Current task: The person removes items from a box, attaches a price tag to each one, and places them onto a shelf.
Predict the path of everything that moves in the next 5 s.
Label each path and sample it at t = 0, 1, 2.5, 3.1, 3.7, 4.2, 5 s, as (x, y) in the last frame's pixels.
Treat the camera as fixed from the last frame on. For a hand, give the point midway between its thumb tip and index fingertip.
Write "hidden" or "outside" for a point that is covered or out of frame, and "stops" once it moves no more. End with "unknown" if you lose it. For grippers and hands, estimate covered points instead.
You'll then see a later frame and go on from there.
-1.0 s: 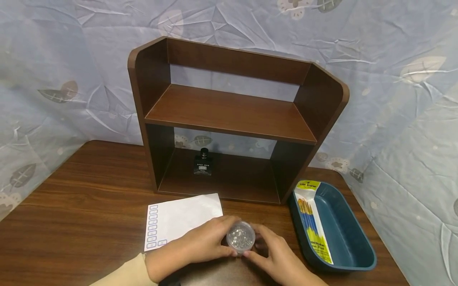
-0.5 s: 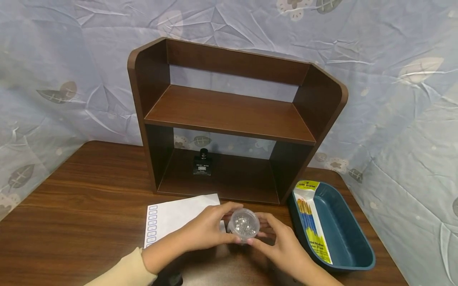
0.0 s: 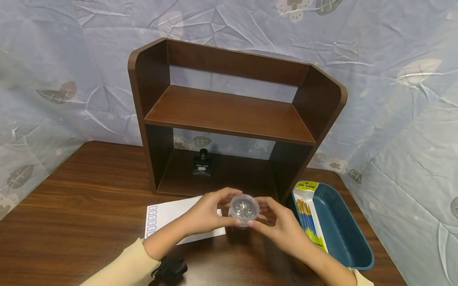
clear round plastic container of pins: (244, 210) (246, 178) (244, 172) stops
left hand: (241, 207) (243, 177) (243, 172) (242, 172) (242, 170) (247, 168) (275, 198)
right hand: (248, 212) (251, 180) (248, 174) (248, 175) (249, 174) (257, 172) (291, 202)

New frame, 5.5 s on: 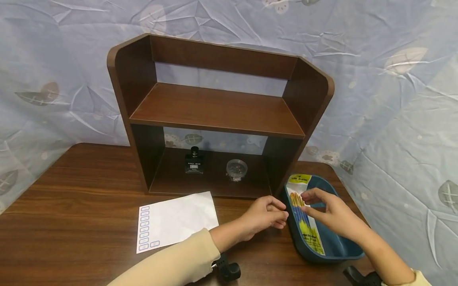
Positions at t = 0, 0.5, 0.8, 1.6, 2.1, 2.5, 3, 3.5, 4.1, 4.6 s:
pack of artist brushes: (302, 215) (302, 215) (302, 215) (303, 215) (302, 214) (302, 213) (302, 213) (303, 213) (306, 211) (315, 202)
left hand: (286, 211) (292, 218) (295, 220) stops
right hand: (299, 203) (308, 206) (311, 209) (310, 214) (307, 216) (306, 216) (304, 220) (304, 220) (307, 217) (315, 210)

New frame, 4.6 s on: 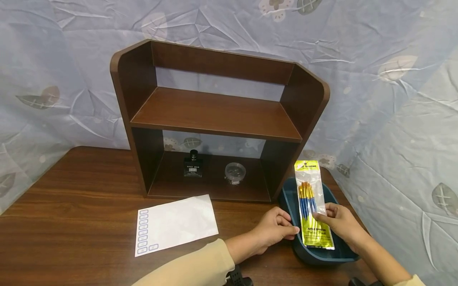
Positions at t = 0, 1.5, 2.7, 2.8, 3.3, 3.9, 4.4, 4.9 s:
pack of artist brushes: (312, 204) (329, 186) (259, 228) (255, 230) (239, 235) (233, 238) (230, 240) (230, 240)
left hand: (294, 226) (267, 212) (187, 201) (183, 200) (176, 204) (175, 206) (174, 205) (172, 196)
right hand: (313, 212) (323, 202) (260, 240) (257, 242) (241, 253) (235, 254) (234, 257) (240, 255)

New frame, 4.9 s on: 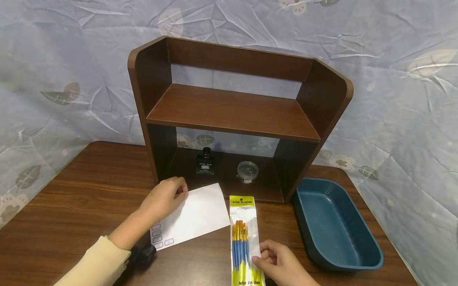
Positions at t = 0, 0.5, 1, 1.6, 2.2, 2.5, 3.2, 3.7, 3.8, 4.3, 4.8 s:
white sheet of price labels: (190, 215) (189, 203) (202, 199) (235, 202) (246, 204) (258, 196) (262, 192) (239, 198) stops
small blue-bordered price sticker: (169, 241) (176, 232) (193, 231) (227, 237) (238, 238) (243, 228) (246, 222) (245, 220) (246, 220) (250, 224) (251, 227)
left hand: (185, 193) (183, 182) (190, 177) (222, 178) (226, 186) (226, 189) (243, 212) (242, 212) (243, 213) (246, 215) (249, 218)
right hand: (252, 256) (258, 250) (259, 233) (248, 223) (255, 219) (262, 212) (267, 210) (255, 231) (255, 231) (255, 222) (254, 225)

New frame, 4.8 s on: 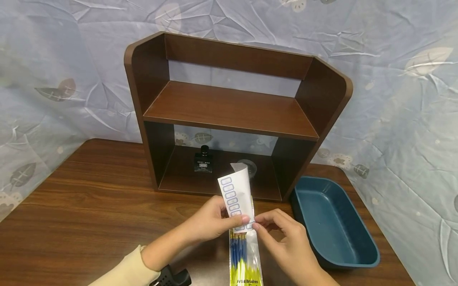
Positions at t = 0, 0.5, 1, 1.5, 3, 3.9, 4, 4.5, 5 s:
white sheet of price labels: (239, 198) (240, 197) (235, 198) (234, 199) (237, 199) (213, 204) (209, 206) (190, 214) (174, 218)
left hand: (247, 217) (247, 216) (245, 218) (244, 219) (242, 217) (213, 219) (206, 220) (178, 228) (153, 236)

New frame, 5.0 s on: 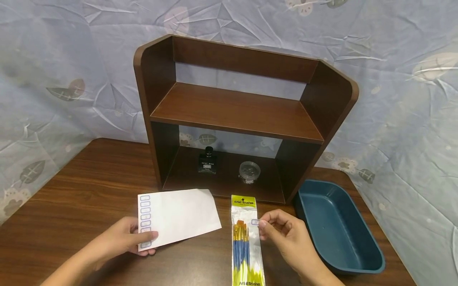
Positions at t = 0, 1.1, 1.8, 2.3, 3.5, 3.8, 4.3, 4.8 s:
small blue-bordered price sticker: (255, 222) (257, 224) (258, 225) (257, 226) (251, 231) (249, 232) stops
left hand: (157, 235) (136, 242) (165, 230) (200, 223) (227, 219) (229, 218) (232, 220) (234, 226)
right hand: (258, 222) (261, 224) (262, 225) (261, 227) (254, 231) (253, 233) stops

